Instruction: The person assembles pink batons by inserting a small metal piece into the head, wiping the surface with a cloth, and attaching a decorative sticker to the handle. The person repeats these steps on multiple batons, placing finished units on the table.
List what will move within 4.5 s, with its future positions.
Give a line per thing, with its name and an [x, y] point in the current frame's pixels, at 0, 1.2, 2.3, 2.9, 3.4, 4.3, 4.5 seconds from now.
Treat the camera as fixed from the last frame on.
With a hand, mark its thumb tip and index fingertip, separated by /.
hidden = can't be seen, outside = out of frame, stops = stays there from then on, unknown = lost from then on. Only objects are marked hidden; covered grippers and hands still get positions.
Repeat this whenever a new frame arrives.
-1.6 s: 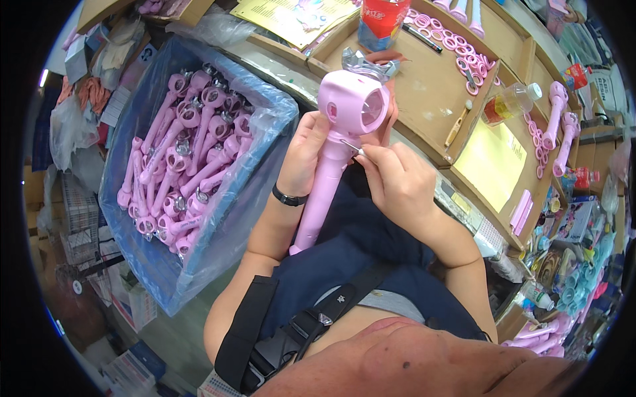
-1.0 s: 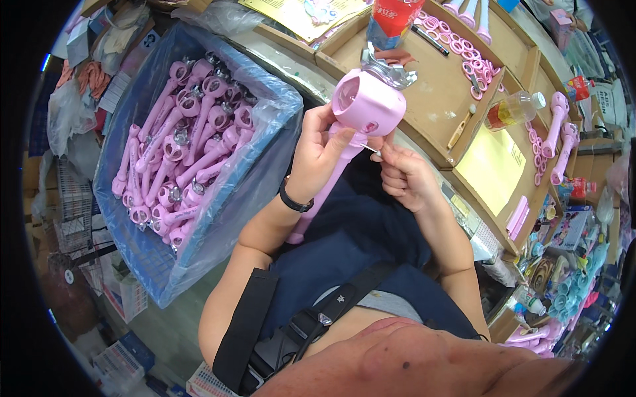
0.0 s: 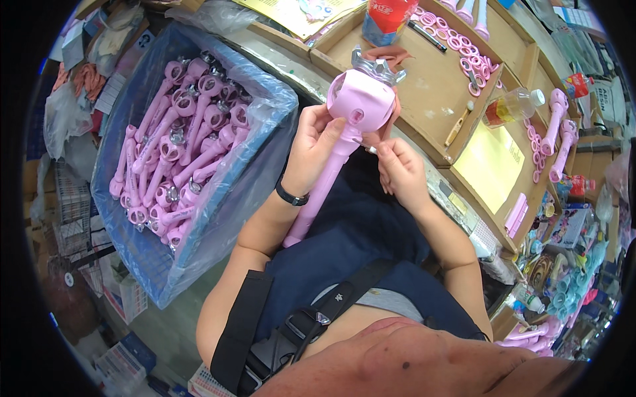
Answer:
pink baton with silver crown: [347, 141] [351, 132] [344, 133] [350, 138] [350, 141] [358, 148] [352, 140]
small thin metal tool: [368, 148] [369, 151] [372, 136] [382, 143] [380, 145] [384, 158] [381, 156]
left hand: [341, 121]/[338, 107] [368, 141]/[341, 93] [360, 138]/[351, 104] [368, 152]/[338, 93] [367, 154]/[331, 94] [365, 165]/[342, 106] [364, 152]/[335, 91]
right hand: [381, 147]/[380, 152] [373, 160]/[378, 155] [380, 150]/[387, 143] [385, 150]/[392, 144] [388, 147]/[390, 147] [389, 146]/[383, 164] [388, 153]/[387, 168]

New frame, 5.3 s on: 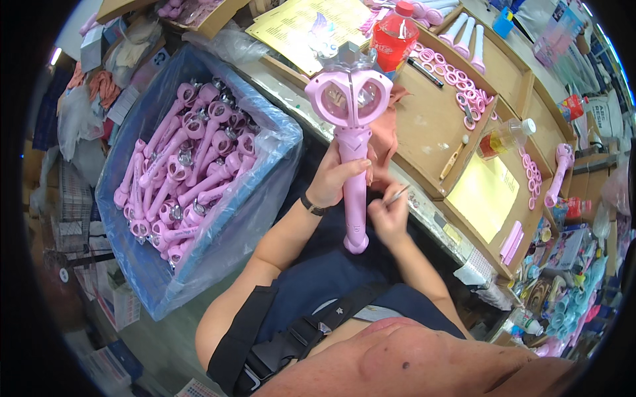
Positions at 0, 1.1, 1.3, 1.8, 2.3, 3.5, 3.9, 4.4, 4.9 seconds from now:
pink baton with silver crown: [353, 143] [348, 150] [350, 148] [353, 149] [352, 149] [342, 142] [347, 146] [352, 155] [347, 159]
small thin metal tool: [396, 196] [380, 219] [379, 220] [378, 220] [379, 223] [374, 148] [378, 158] [379, 170] [377, 171]
left hand: [367, 164]/[366, 141] [303, 144]/[354, 112] [327, 139]/[360, 121] [363, 167]/[370, 144] [362, 172]/[373, 143] [352, 137]/[337, 102] [369, 156]/[327, 98] [374, 174]/[332, 110] [371, 170]/[333, 115]
right hand: [368, 197]/[387, 192] [342, 225]/[371, 217] [343, 226]/[369, 219] [343, 226]/[369, 219] [345, 227]/[371, 220] [380, 160]/[387, 155] [382, 160]/[373, 166] [377, 177]/[375, 176] [375, 178]/[378, 173]

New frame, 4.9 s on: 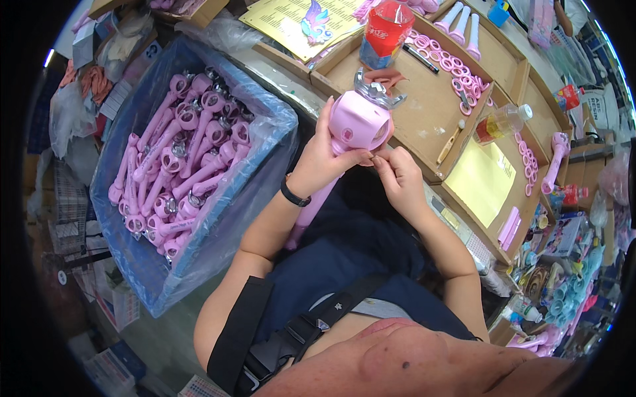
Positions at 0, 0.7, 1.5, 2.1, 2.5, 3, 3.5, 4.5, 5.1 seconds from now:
pink baton with silver crown: [344, 143] [349, 145] [347, 150] [345, 149] [345, 150] [345, 150] [344, 150] [329, 143] [334, 143]
small thin metal tool: [375, 155] hidden hidden hidden hidden hidden hidden [363, 149] [361, 153]
left hand: [368, 153]/[328, 99] [372, 164]/[330, 97] [372, 167]/[326, 99] [371, 164]/[327, 101] [371, 167]/[327, 101] [370, 167]/[327, 103] [370, 164]/[329, 103] [320, 121]/[337, 112] [354, 150]/[324, 96]

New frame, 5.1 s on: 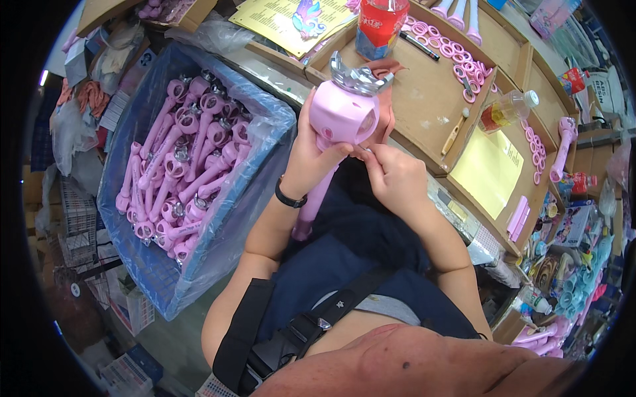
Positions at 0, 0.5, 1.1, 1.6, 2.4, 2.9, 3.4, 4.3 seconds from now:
pink baton with silver crown: [332, 141] [333, 146] [338, 149] [331, 149] [316, 127] [338, 116] [335, 128] [350, 117]
small thin metal tool: [361, 150] [361, 154] [361, 157] [361, 159] [348, 118] [369, 199] [370, 209] [399, 185]
left hand: [352, 148]/[320, 93] [356, 158]/[312, 97] [362, 170]/[316, 97] [354, 161]/[312, 102] [293, 107]/[318, 97] [355, 135]/[354, 121] [316, 117]/[341, 100] [288, 94]/[290, 75]
right hand: [364, 155]/[371, 158] [364, 160]/[367, 159] [368, 163]/[360, 165] [364, 164]/[369, 155] [368, 138]/[369, 127] [345, 200]/[367, 196] [344, 211]/[367, 205] [373, 212]/[387, 199]

